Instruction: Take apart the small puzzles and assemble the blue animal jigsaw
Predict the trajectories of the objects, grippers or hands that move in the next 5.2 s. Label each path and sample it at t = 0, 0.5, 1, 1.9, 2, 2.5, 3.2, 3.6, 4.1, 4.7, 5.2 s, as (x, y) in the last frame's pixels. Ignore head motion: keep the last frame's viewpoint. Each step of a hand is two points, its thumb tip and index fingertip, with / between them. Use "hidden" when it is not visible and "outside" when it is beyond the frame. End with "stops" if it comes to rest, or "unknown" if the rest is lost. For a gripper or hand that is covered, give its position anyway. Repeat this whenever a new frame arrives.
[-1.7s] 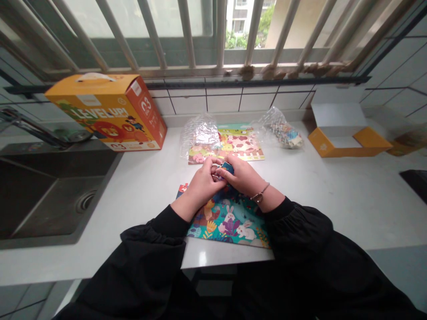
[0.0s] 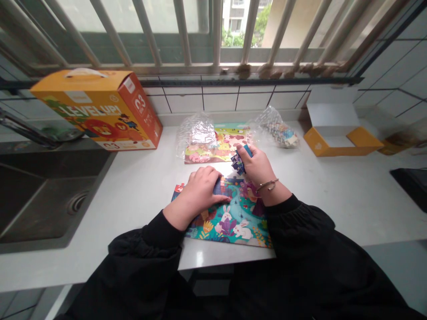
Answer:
stack of blue puzzle pieces: (241, 159) (246, 155) (230, 169) (232, 166) (232, 166) (238, 156) (247, 154) (252, 154) (253, 151) stops
blue animal jigsaw: (223, 212) (213, 200) (213, 200) (216, 205) (217, 205) (217, 206) (217, 207) (218, 207) (219, 211) stops
left hand: (229, 201)/(221, 181) (209, 186)/(199, 171) (209, 185)/(199, 171) (211, 183)/(205, 168) (211, 181)/(207, 166) (217, 180)/(211, 179) (213, 174)/(208, 175) (212, 177)/(211, 171) (228, 189)/(224, 185) (226, 195)/(220, 193) (226, 193)/(218, 190)
right hand: (236, 145)/(241, 158) (235, 151)/(243, 153) (222, 176)/(228, 168) (222, 174)/(232, 166) (222, 172)/(233, 165) (226, 156)/(239, 163) (235, 150)/(244, 159) (243, 146)/(245, 154) (243, 144)/(248, 154) stops

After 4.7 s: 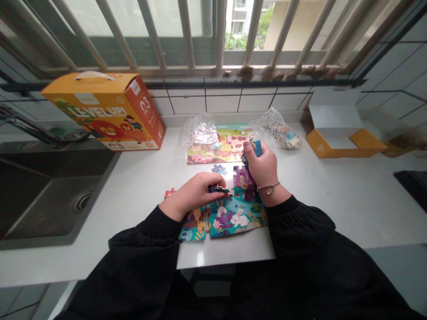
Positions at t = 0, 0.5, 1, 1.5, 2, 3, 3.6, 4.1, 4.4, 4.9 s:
stack of blue puzzle pieces: (253, 151) (255, 150) (240, 158) (255, 149) (239, 159) (252, 154) (227, 166) (218, 165) (218, 168) (215, 165)
left hand: (228, 195)/(222, 193) (228, 193)/(221, 190) (229, 194)/(217, 192) (231, 190)/(224, 183) (231, 177)/(226, 183) (233, 176)/(232, 172) (238, 176)/(232, 167) (217, 172)/(217, 162) (219, 177)/(221, 162) (217, 172)/(217, 161)
right hand: (245, 142)/(249, 154) (246, 142)/(251, 154) (230, 159)/(242, 164) (251, 140)/(249, 149) (236, 146)/(235, 161) (254, 142)/(246, 151) (234, 150)/(230, 158) (225, 166)/(220, 159) (224, 172)/(217, 160) (222, 171)/(220, 160)

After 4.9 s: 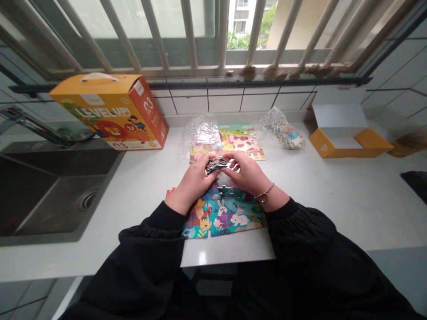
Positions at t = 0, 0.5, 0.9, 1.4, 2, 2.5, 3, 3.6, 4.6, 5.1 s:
stack of blue puzzle pieces: (217, 164) (219, 168) (211, 162) (204, 160) (208, 162) (213, 164) (221, 165) (221, 167) (226, 165) (227, 166)
left hand: (219, 172)/(219, 160) (220, 177)/(219, 165) (216, 170)/(210, 160) (211, 166)/(203, 157) (212, 169)/(208, 160) (217, 173)/(213, 161) (214, 173)/(212, 158) (213, 176)/(208, 173) (214, 180)/(210, 180) (212, 202)/(212, 183)
right hand: (223, 171)/(222, 160) (222, 177)/(222, 169) (225, 164)/(224, 162) (226, 172)/(226, 169) (239, 162)/(232, 157) (225, 168)/(225, 165) (222, 173)/(223, 165) (225, 174)/(226, 166) (222, 171)/(223, 163) (222, 172)/(223, 163)

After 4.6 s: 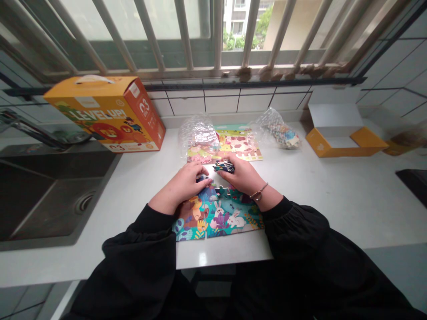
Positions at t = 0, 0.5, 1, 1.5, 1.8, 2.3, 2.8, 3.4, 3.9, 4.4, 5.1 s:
stack of blue puzzle pieces: (223, 166) (224, 166) (227, 162) (229, 159) (230, 161) (231, 165) (220, 167) (237, 151) (225, 166) (233, 156) (228, 164)
blue animal jigsaw: (218, 213) (217, 214) (222, 204) (225, 186) stops
left hand: (212, 181)/(208, 181) (210, 203)/(209, 184) (211, 183)/(207, 175) (206, 168)/(204, 166) (205, 165)/(201, 162) (197, 158)/(192, 153) (213, 163)/(209, 162) (216, 174)/(216, 169) (213, 167)/(215, 170) (216, 172)/(213, 175) (214, 168)/(217, 156)
right hand: (219, 172)/(220, 164) (219, 173)/(220, 164) (221, 167)/(223, 159) (222, 162)/(224, 157) (223, 164)/(224, 157) (224, 173)/(225, 165) (216, 180)/(217, 162) (233, 151)/(234, 146) (219, 175)/(219, 163) (226, 161)/(227, 157) (220, 168)/(224, 157)

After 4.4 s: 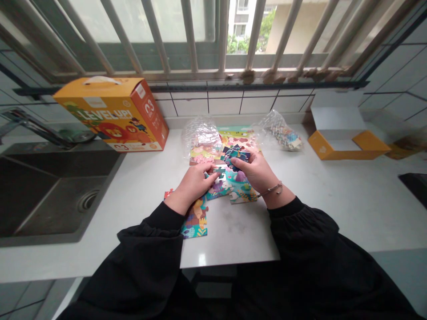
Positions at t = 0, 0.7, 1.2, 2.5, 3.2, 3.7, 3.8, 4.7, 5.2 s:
stack of blue puzzle pieces: (236, 157) (231, 164) (236, 162) (232, 170) (230, 174) (225, 174) (225, 174) (225, 175) (232, 169)
left hand: (218, 173)/(216, 176) (217, 169)/(220, 157) (221, 191)/(218, 179) (213, 177)/(211, 169) (214, 162)/(208, 164) (218, 172)/(219, 164) (219, 175)/(219, 163) (216, 174)/(219, 156) (220, 193)/(218, 177)
right hand: (229, 161)/(230, 157) (223, 169)/(227, 158) (228, 163)/(229, 160) (223, 171)/(226, 164) (222, 178)/(219, 170) (222, 173)/(222, 165) (223, 172)/(223, 163) (221, 173)/(219, 165) (226, 164)/(227, 159)

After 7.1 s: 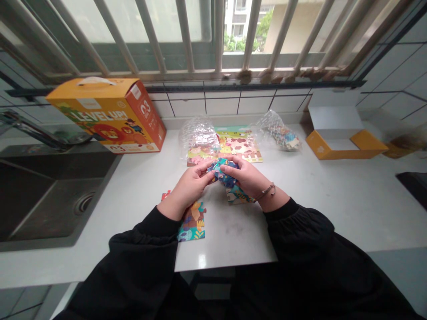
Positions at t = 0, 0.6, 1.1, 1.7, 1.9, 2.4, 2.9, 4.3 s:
stack of blue puzzle pieces: (223, 172) (222, 179) (226, 175) (234, 165) (230, 171) (230, 163) (222, 175) (214, 182)
clear plastic bag: (199, 139) (199, 139) (211, 142) (205, 156) (204, 152) (234, 159) (225, 175) (231, 181)
left hand: (220, 173)/(222, 162) (194, 163)/(190, 152) (211, 171)/(218, 165) (222, 179)/(228, 171) (221, 177)/(226, 166) (233, 194)/(242, 194) (197, 154)/(198, 159) (218, 198)/(220, 169)
right hand: (220, 169)/(220, 161) (217, 178)/(217, 172) (220, 170)/(215, 164) (227, 158)/(229, 150) (219, 172)/(220, 161) (234, 151)/(226, 146) (215, 173)/(212, 166) (218, 187)/(212, 176)

